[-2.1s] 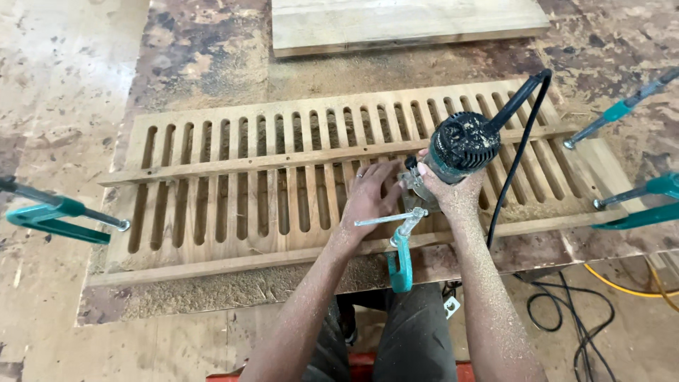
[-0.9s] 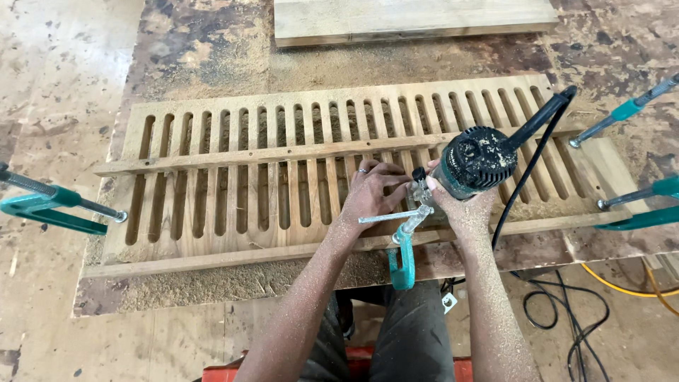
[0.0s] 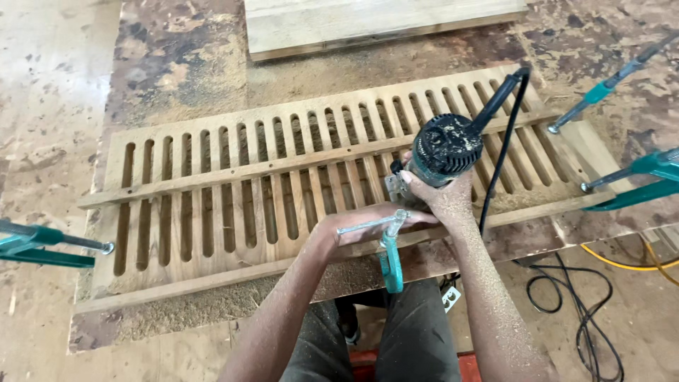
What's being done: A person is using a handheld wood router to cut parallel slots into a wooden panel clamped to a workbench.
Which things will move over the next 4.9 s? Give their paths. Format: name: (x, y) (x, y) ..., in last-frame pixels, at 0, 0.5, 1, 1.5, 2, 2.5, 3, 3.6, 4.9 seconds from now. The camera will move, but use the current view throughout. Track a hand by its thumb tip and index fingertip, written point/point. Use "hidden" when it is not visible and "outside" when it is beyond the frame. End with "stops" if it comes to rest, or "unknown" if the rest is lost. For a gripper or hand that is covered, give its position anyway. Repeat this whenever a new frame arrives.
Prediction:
teal and black corded trim router: (437, 159) (439, 159) (442, 165) (445, 173) (446, 177) (446, 176) (444, 178) (442, 175) (438, 144)
left hand: (440, 210)/(440, 227) (409, 229)/(403, 226) (390, 192)/(392, 181) (389, 198)/(396, 187) (389, 197)/(395, 189) (390, 199)/(395, 188) (382, 205)/(391, 187) (377, 205)/(387, 188) (385, 206)/(383, 175)
right hand: (398, 174)/(410, 156) (394, 179)/(411, 156) (395, 183)/(418, 162) (403, 190)/(415, 171) (405, 191)/(414, 177) (406, 191)/(413, 178) (401, 191)/(411, 177) (398, 186)/(409, 171) (397, 156)/(419, 133)

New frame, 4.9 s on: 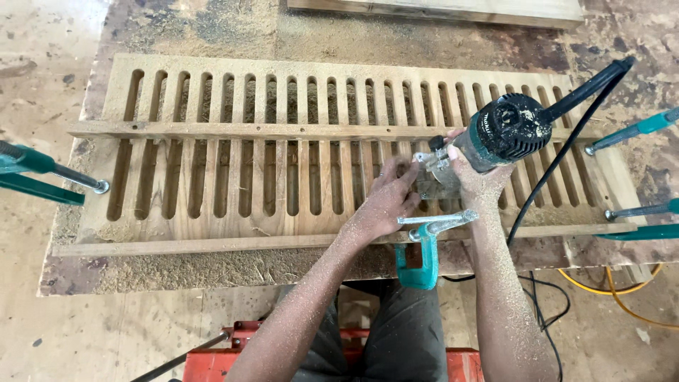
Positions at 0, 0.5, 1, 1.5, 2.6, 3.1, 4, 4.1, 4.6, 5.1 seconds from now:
teal and black corded trim router: (490, 142) (488, 128) (488, 131) (494, 152) (485, 126) (484, 124) (477, 148) (477, 152) (482, 134) (478, 104)
left hand: (416, 195)/(419, 162) (415, 199)/(419, 165) (406, 196)/(410, 170) (436, 165)/(444, 150) (412, 175)/(412, 154) (426, 185)/(419, 156) (437, 193)/(441, 166) (435, 198)/(441, 170) (434, 209)/(437, 168) (447, 198)/(431, 166)
right hand: (441, 146)/(473, 126) (444, 133)/(459, 119) (443, 135)/(457, 123) (453, 146)/(464, 128) (445, 130)/(464, 111) (441, 133)/(455, 120) (430, 155)/(460, 134) (429, 163)/(459, 141) (447, 140)/(491, 112) (447, 106)/(465, 89)

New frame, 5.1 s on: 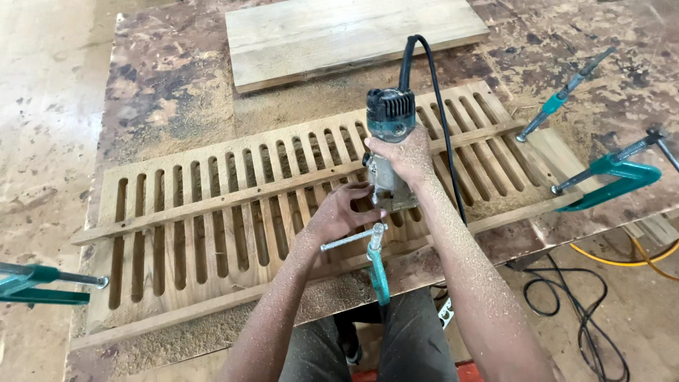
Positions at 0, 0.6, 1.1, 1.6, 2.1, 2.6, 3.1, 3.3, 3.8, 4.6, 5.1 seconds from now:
teal and black corded trim router: (390, 133) (392, 126) (402, 126) (412, 136) (425, 157) (427, 161) (430, 159) (429, 156) (430, 149) (423, 143) (422, 141)
left hand: (386, 217)/(373, 192) (396, 205)/(384, 189) (403, 209)/(392, 190) (405, 217)/(392, 191) (405, 232)/(392, 190) (404, 230)/(390, 188) (398, 225)/(389, 187) (401, 223)/(388, 187) (396, 218)/(385, 186) (391, 211)/(382, 185) (391, 213)/(381, 186)
right hand: (364, 142)/(379, 124) (365, 132)/(376, 122) (379, 133)/(393, 123) (384, 151)/(396, 136) (384, 173)/(418, 144) (386, 175)/(419, 148) (391, 169)/(408, 152) (392, 168)/(406, 150) (392, 163)/(412, 136) (387, 154)/(401, 138) (388, 151)/(394, 144)

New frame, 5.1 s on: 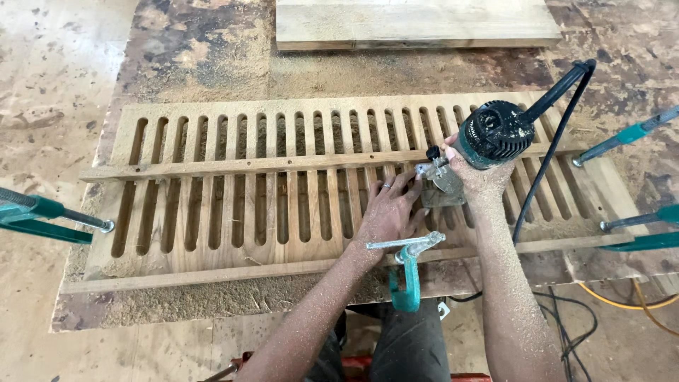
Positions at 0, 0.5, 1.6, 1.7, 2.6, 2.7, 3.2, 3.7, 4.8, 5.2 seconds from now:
teal and black corded trim router: (484, 144) (482, 143) (481, 145) (481, 145) (479, 158) (481, 159) (478, 157) (480, 165) (494, 179) (491, 169)
left hand: (426, 214)/(421, 183) (425, 218)/(419, 180) (433, 227)/(423, 178) (435, 224)/(424, 177) (444, 215)/(429, 174) (443, 220)/(429, 175) (431, 196)/(427, 170) (422, 205)/(428, 177) (434, 216)/(431, 186) (431, 214)/(429, 178)
right hand: (441, 147)/(451, 141) (436, 146)/(453, 135) (437, 150)/(464, 131) (438, 150)/(462, 133) (428, 161)/(473, 139) (429, 164)/(477, 145) (425, 163)/(470, 141) (432, 173)/(463, 147) (440, 195)/(461, 172) (440, 184)/(463, 161)

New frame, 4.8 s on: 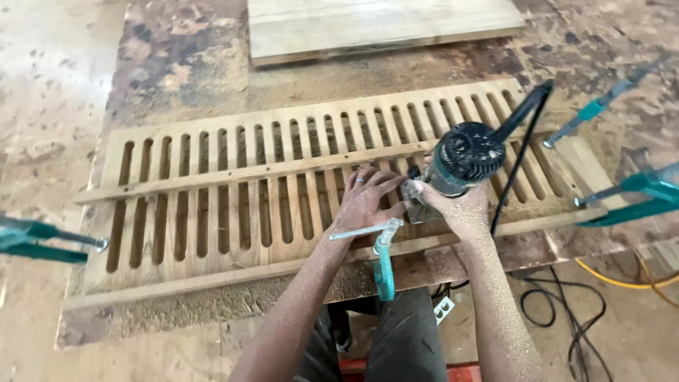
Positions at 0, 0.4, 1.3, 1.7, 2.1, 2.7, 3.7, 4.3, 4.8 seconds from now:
teal and black corded trim router: (457, 166) (454, 156) (464, 176) (462, 173) (456, 159) (455, 161) (464, 178) stops
left hand: (408, 207)/(405, 179) (405, 206)/(402, 172) (405, 205)/(405, 190) (399, 198)/(400, 189) (418, 233)/(444, 221) (389, 224)/(382, 231) (406, 217)/(408, 188) stops
right hand: (409, 186)/(427, 163) (409, 176)/(429, 152) (419, 194)/(430, 177) (414, 194)/(431, 173) (413, 179)/(425, 157) (411, 183)/(424, 158) (417, 198)/(430, 178) stops

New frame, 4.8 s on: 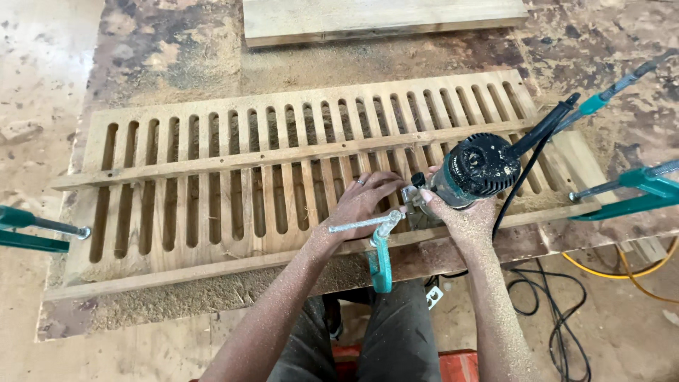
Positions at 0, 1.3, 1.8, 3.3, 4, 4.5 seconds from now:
teal and black corded trim router: (468, 175) (460, 169) (459, 156) (448, 129) (460, 152) (449, 161)
left hand: (405, 212)/(406, 186) (402, 212)/(401, 180) (402, 213)/(396, 171) (399, 215)/(392, 168) (386, 187)/(409, 156) (387, 171)/(395, 157)
right hand: (422, 192)/(436, 169) (416, 184)/(429, 163) (410, 171)/(427, 154) (403, 146)/(417, 130) (420, 164)/(434, 154) (412, 170)/(424, 155)

